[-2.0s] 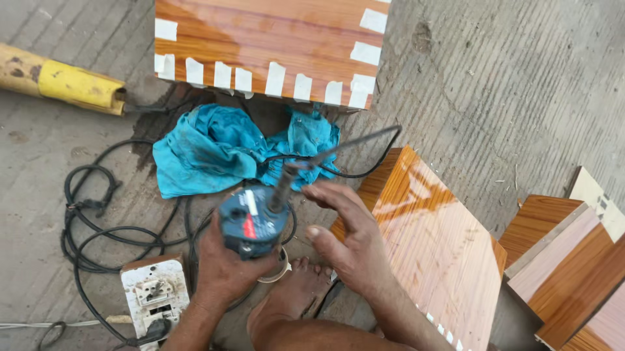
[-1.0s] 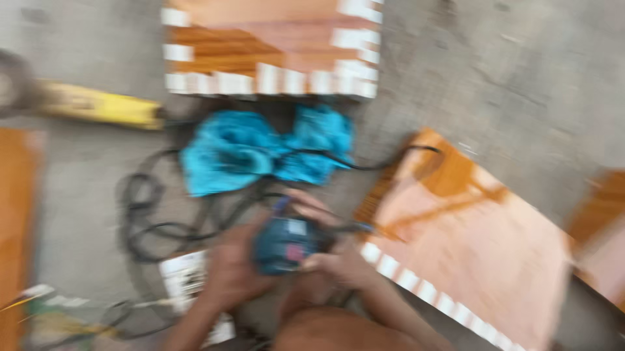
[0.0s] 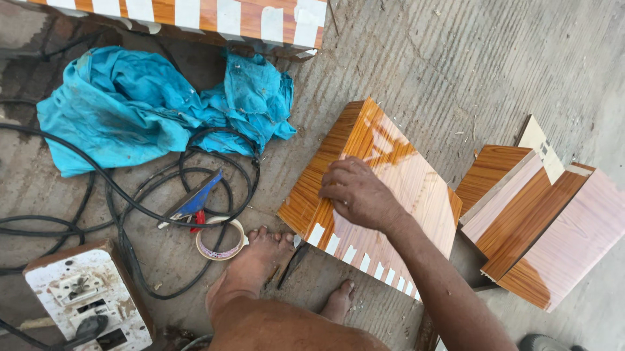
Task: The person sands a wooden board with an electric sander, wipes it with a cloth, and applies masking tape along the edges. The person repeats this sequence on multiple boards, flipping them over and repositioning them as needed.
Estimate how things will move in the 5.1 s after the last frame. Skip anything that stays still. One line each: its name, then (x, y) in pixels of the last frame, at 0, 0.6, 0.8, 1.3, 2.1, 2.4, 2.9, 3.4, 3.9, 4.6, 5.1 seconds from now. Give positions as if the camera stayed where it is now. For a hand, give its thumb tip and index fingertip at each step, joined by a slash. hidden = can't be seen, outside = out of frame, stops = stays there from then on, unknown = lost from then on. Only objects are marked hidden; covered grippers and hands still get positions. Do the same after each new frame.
turquoise cloth: (156, 109) (156, 109) (156, 109) (221, 107) (226, 117) (228, 108) (240, 156) (231, 151) (210, 120) stops
glossy wood-laminate box with taped edge: (381, 195) (381, 195) (381, 195) (381, 195) (381, 195) (381, 195) (381, 195) (376, 207) (370, 212) (349, 196) (372, 145)
left hand: (89, 248)/(66, 194) (173, 196)/(170, 162) (257, 166)/(253, 123) (355, 98)/(352, 84) (334, 159)/(333, 148) (377, 90)/(367, 91) (264, 254)/(275, 241) (220, 209)/(219, 187) (187, 174)/(166, 144) (271, 209)/(259, 186) (294, 228)/(291, 200)
right hand: (332, 200)/(324, 195) (309, 234)/(310, 213) (336, 173)/(352, 145) (336, 175)/(364, 128) (335, 181)/(363, 127) (334, 180)/(362, 127) (335, 180)/(363, 127) (358, 134)/(353, 113) (380, 226)/(407, 212) (448, 289)/(439, 272) (480, 214)/(464, 209)

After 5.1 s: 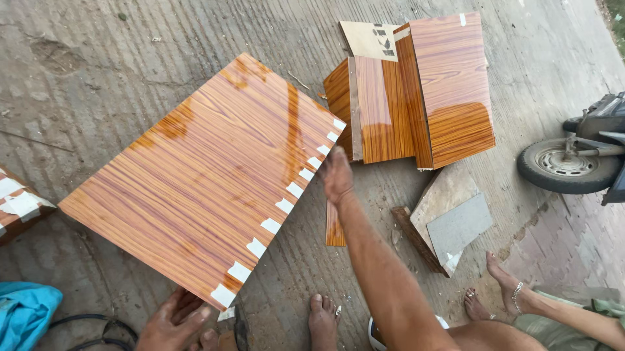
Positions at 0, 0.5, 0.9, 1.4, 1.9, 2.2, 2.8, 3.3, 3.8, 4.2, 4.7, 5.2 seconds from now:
glossy wood-laminate box with taped edge: (210, 177) (209, 174) (213, 177) (213, 177) (213, 177) (213, 177) (213, 177) (213, 177) (213, 177) (213, 177) (213, 177) (224, 176)
left hand: (206, 308)/(192, 283) (168, 302)/(162, 293) (171, 296)/(159, 288) (153, 314)/(143, 304) (138, 311)/(127, 300) (136, 312)/(121, 298) (137, 313)/(122, 297) (145, 308)/(132, 291) (151, 312)/(136, 295) (156, 316)/(147, 303) (156, 324)/(147, 313) (95, 223)/(67, 221)
right hand: (338, 146)/(339, 146) (262, 176)/(296, 144) (246, 194)/(262, 149) (269, 143)/(289, 111) (228, 283)/(229, 222) (266, 137)/(295, 115) (272, 175)/(297, 145) (275, 176)/(298, 150) (278, 162)/(301, 133) (240, 227)/(253, 176) (232, 208)/(249, 166) (272, 251)/(294, 213)

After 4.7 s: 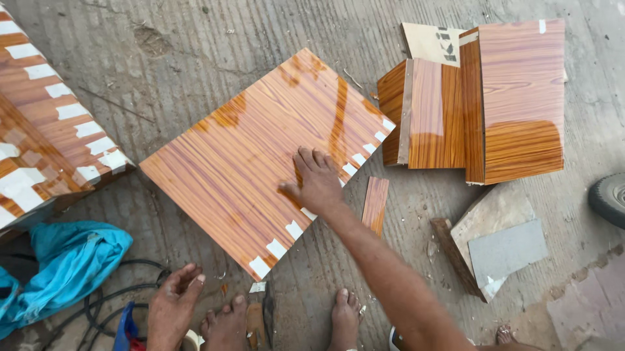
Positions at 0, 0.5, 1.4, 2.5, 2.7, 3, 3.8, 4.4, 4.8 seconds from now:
glossy wood-laminate box with taped edge: (269, 160) (272, 159) (271, 175) (268, 195) stops
roll of masking tape: (189, 342) (189, 342) (189, 342) (255, 304) (256, 311) (264, 350) (275, 325) (269, 319) (273, 333)
left hand: (200, 279)/(193, 269) (167, 183)/(146, 179) (188, 212)/(160, 193) (250, 340)/(248, 324) (252, 349)/(251, 332) outside/(261, 341) (281, 308)/(281, 312) (276, 303)/(279, 309) (272, 306)/(276, 308)
right hand: (277, 187)/(297, 152) (307, 233)/(333, 202) (339, 241)/(337, 223) (269, 323)/(270, 284) (274, 321)/(275, 304) outside/(287, 349) (288, 293)/(301, 268) (278, 313)/(291, 277) (278, 306)/(288, 272)

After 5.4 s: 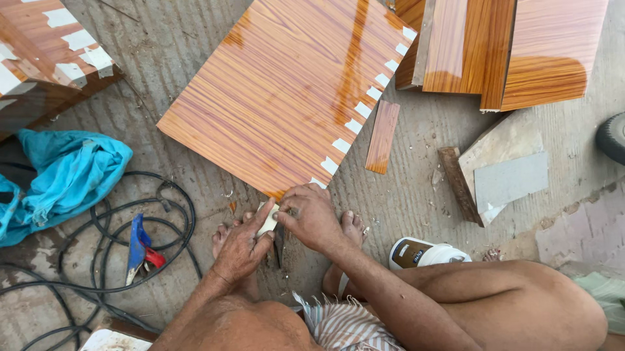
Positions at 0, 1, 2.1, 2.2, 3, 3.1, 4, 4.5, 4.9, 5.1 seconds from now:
roll of masking tape: (267, 221) (273, 224) (254, 214) (253, 207) (261, 204) (257, 204) (229, 201) (234, 187) (235, 195) (238, 200)
left hand: (272, 233)/(269, 198) (272, 200)/(275, 205) (254, 213)/(252, 189) (254, 209)/(243, 183) (251, 186)/(251, 191) (252, 184)/(251, 189) (227, 196)/(228, 185) (234, 190)/(212, 166) (236, 170)/(234, 177) (236, 172)/(236, 180)
right hand: (275, 217)/(282, 212) (273, 187)/(288, 147) (255, 201)/(262, 194) (257, 197)/(264, 193) (256, 171)/(274, 140) (252, 174)/(264, 135) (253, 200)/(247, 151) (243, 177)/(247, 176) (241, 160)/(250, 159) (237, 164)/(258, 140)

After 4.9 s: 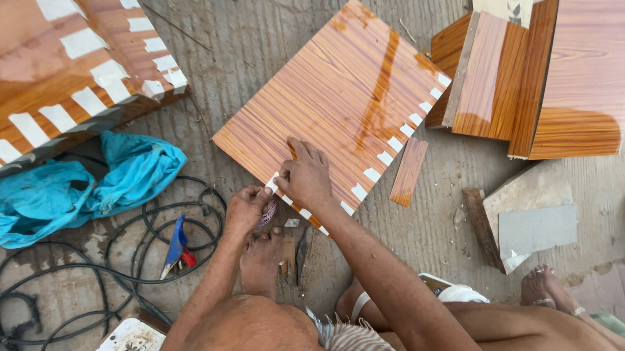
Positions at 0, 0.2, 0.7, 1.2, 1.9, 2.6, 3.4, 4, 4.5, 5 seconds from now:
roll of masking tape: (264, 212) (265, 215) (270, 219) (273, 221) (249, 192) (252, 202) (252, 201) (242, 190) (221, 184) (223, 176)
left hand: (270, 188)/(267, 195) (269, 191)/(268, 197) (268, 188)/(272, 195) (261, 192)/(268, 194) (256, 193)/(234, 173) (253, 173)/(254, 178) (253, 169)/(259, 177) (245, 192)/(238, 172) (226, 160)/(221, 164) (226, 145)/(227, 153)
right hand: (277, 181)/(286, 180) (273, 183)/(295, 164) (264, 195)/(278, 158) (270, 189)/(274, 157) (259, 180)/(265, 179) (254, 169)/(276, 149) (250, 177)/(261, 137) (249, 186)/(251, 171) (233, 152)/(240, 150) (230, 141)/(247, 123)

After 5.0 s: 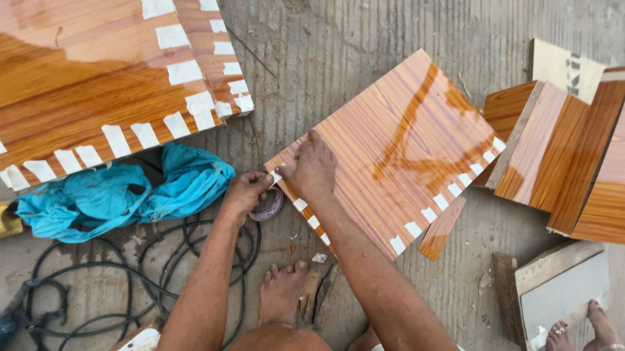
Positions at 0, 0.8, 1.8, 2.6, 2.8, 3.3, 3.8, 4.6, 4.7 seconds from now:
left hand: (274, 174)/(273, 180) (274, 172)/(275, 174) (269, 177)/(271, 181) (274, 174)/(275, 178) (276, 174)/(276, 178) (280, 170)/(279, 178) (261, 178)/(267, 176) (288, 190)/(279, 188) (288, 189)/(281, 192)
right hand: (279, 171)/(299, 155) (284, 169)/(300, 146) (284, 170)/(298, 148) (287, 183)/(293, 151) (285, 182)/(292, 152) (276, 178)/(291, 153) (279, 189)/(288, 152) (296, 180)/(302, 179) (296, 181)/(304, 177)

